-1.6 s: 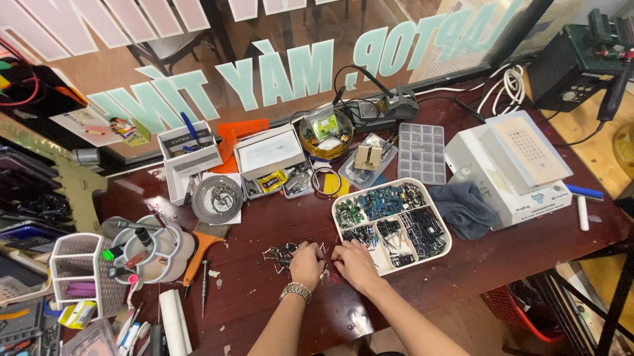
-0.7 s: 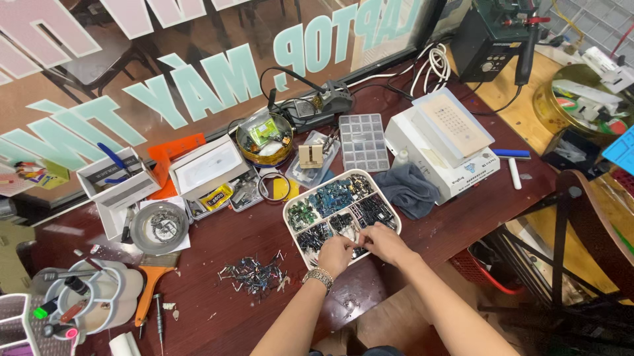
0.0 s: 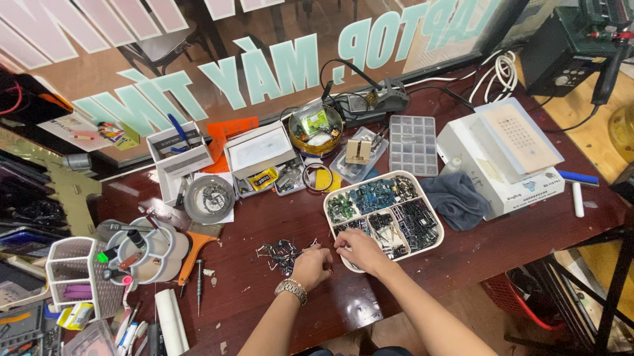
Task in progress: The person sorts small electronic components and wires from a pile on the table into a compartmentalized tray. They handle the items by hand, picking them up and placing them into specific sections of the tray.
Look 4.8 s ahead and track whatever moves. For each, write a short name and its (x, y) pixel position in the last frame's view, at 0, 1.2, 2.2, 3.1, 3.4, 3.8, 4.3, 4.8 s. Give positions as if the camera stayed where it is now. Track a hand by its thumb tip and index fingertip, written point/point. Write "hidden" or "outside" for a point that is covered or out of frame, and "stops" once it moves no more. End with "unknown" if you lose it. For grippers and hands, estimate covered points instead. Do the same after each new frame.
tiny red component strip: hidden (309, 251) (322, 235) (394, 223) hidden hidden hidden hidden
left hand: (331, 272)/(329, 261) (307, 250)/(309, 247) (318, 237)/(322, 236) (391, 225)/(391, 224) (407, 217)/(404, 215) (416, 212)/(412, 206) (427, 233)/(427, 233) (384, 231)/(383, 230)
right hand: (339, 251)/(341, 246) (324, 266)/(327, 256) (322, 236)/(324, 237) (397, 229)/(396, 226) (422, 219)/(421, 216) (430, 227)/(432, 225) (433, 238)/(437, 238) (393, 228)/(395, 228)

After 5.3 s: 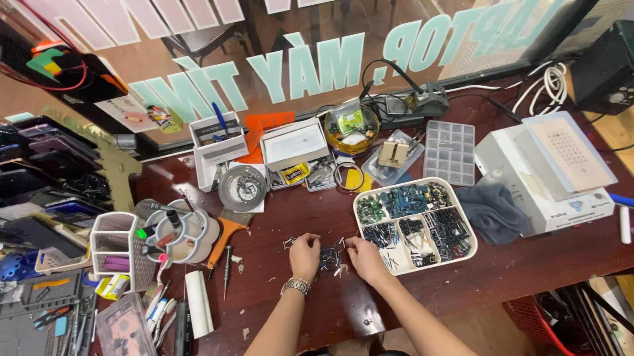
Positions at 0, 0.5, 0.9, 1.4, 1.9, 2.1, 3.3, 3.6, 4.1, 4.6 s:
pile of small dark components: (326, 257) (324, 258) (316, 258) (315, 254) stops
left hand: (316, 239)/(317, 237) (316, 238)/(315, 235) (314, 237)/(315, 233) (304, 235)/(305, 232) (300, 262)/(304, 254) (303, 262)/(303, 257) (318, 240)/(323, 237) (322, 240)/(327, 236) (328, 242)/(330, 237) (353, 231)/(355, 229)
right hand: (350, 249)/(349, 241) (343, 242)/(346, 220) (327, 248)/(336, 229) (329, 255)/(342, 237) (329, 257)/(327, 241) (325, 263)/(317, 255) (330, 243)/(327, 242) (338, 241)/(332, 240) (335, 236)/(336, 236) (372, 225)/(367, 226)

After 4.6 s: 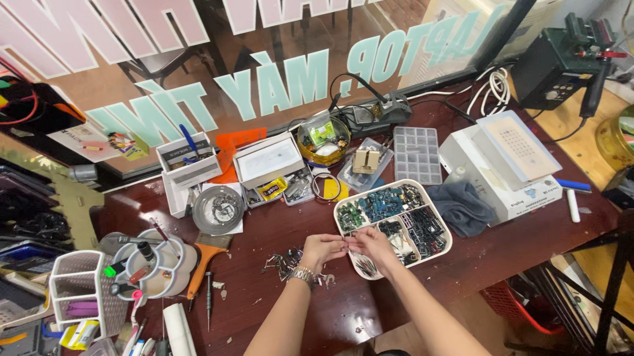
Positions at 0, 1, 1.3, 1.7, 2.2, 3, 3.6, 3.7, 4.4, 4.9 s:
left hand: (341, 242)/(343, 240) (408, 254)/(403, 250) (403, 249)/(401, 251) (363, 238)/(361, 239) (304, 269)/(302, 265) (293, 269)/(292, 266) (304, 259)/(303, 251) (308, 256)/(306, 249) (384, 253)/(388, 248) (390, 258)/(396, 255)
right hand: (359, 234)/(355, 236) (409, 252)/(409, 249) (416, 256)/(416, 253) (381, 243)/(382, 239) (330, 278)/(329, 261) (319, 266)/(321, 264) (315, 258)/(312, 256) (320, 256)/(318, 254) (396, 250)/(397, 246) (406, 251)/(402, 248)

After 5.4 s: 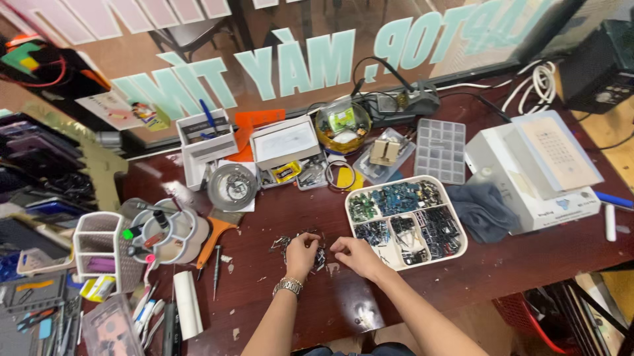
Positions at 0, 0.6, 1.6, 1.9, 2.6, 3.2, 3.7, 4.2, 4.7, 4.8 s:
pile of small dark components: (309, 253) (296, 249) (303, 247) (303, 247) (310, 247) (300, 248) (304, 245) stops
left hand: (316, 239)/(317, 237) (303, 279)/(300, 271) (388, 250)/(393, 241) (394, 254)/(403, 249) (312, 260)/(306, 246) (293, 249)/(292, 245) (308, 237)/(309, 236) (370, 219)/(370, 216) (424, 232)/(427, 225) (425, 231)/(427, 224)
right hand: (337, 256)/(334, 249) (312, 276)/(309, 266) (403, 244)/(403, 242) (409, 254)/(410, 250) (332, 255)/(325, 251) (312, 260)/(308, 247) (318, 240)/(319, 236) (376, 232)/(376, 229) (442, 226)/(445, 224) (444, 226)/(449, 222)

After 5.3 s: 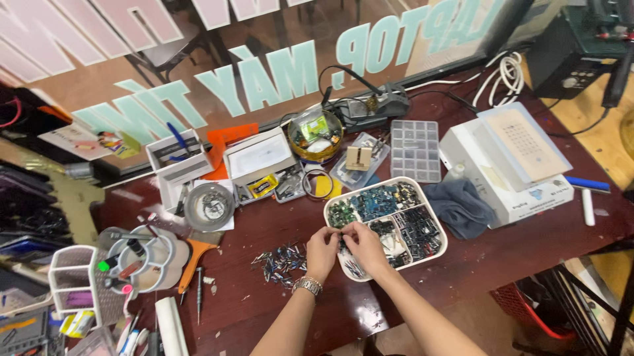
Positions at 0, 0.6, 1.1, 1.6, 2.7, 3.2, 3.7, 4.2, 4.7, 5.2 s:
pile of small dark components: (282, 264) (274, 263) (272, 267) (276, 268) (276, 268) (276, 268) (276, 268) (264, 266) (260, 265) (271, 269)
left hand: (335, 234)/(338, 232) (267, 261)/(265, 258) (277, 259)/(279, 255) (280, 245)/(293, 244) (343, 233)/(345, 235) (323, 232)/(328, 232) (283, 240)/(287, 239) (262, 261)/(257, 250) (273, 272)/(269, 257) (270, 268)/(271, 254)
right hand: (345, 236)/(345, 232) (286, 262)/(295, 247) (288, 259)/(291, 255) (303, 240)/(297, 243) (360, 235)/(358, 230) (353, 249)/(346, 238) (326, 238)/(327, 234) (291, 253)/(286, 236) (284, 270)/(280, 258) (292, 262)/(289, 254)

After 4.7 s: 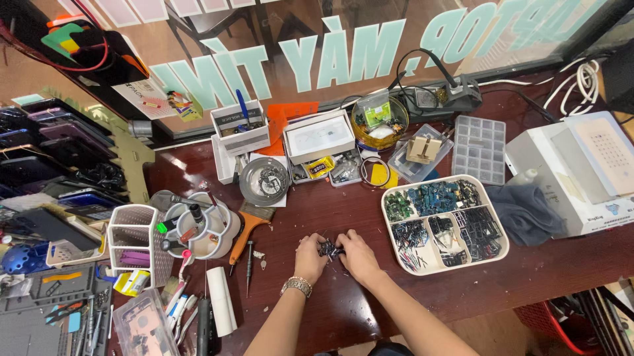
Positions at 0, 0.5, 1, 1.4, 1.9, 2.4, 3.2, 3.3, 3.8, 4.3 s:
pile of small dark components: (330, 249) (335, 255) (332, 253) (336, 257) (353, 259) stops
left hand: (325, 258)/(322, 242) (320, 253)/(320, 239) (321, 264)/(317, 262) (326, 281)/(322, 278) (346, 241)/(346, 236) (374, 239)/(375, 234) (416, 239)/(409, 233) (426, 238)/(421, 234) (407, 231)/(408, 232) (336, 267)/(335, 261)
right hand: (341, 257)/(338, 244) (348, 250)/(346, 242) (345, 260)/(336, 245) (345, 254)/(345, 240) (353, 243)/(350, 236) (383, 242)/(380, 233) (422, 240)/(420, 239) (435, 231)/(432, 231) (420, 233)/(424, 232) (365, 267)/(365, 256)

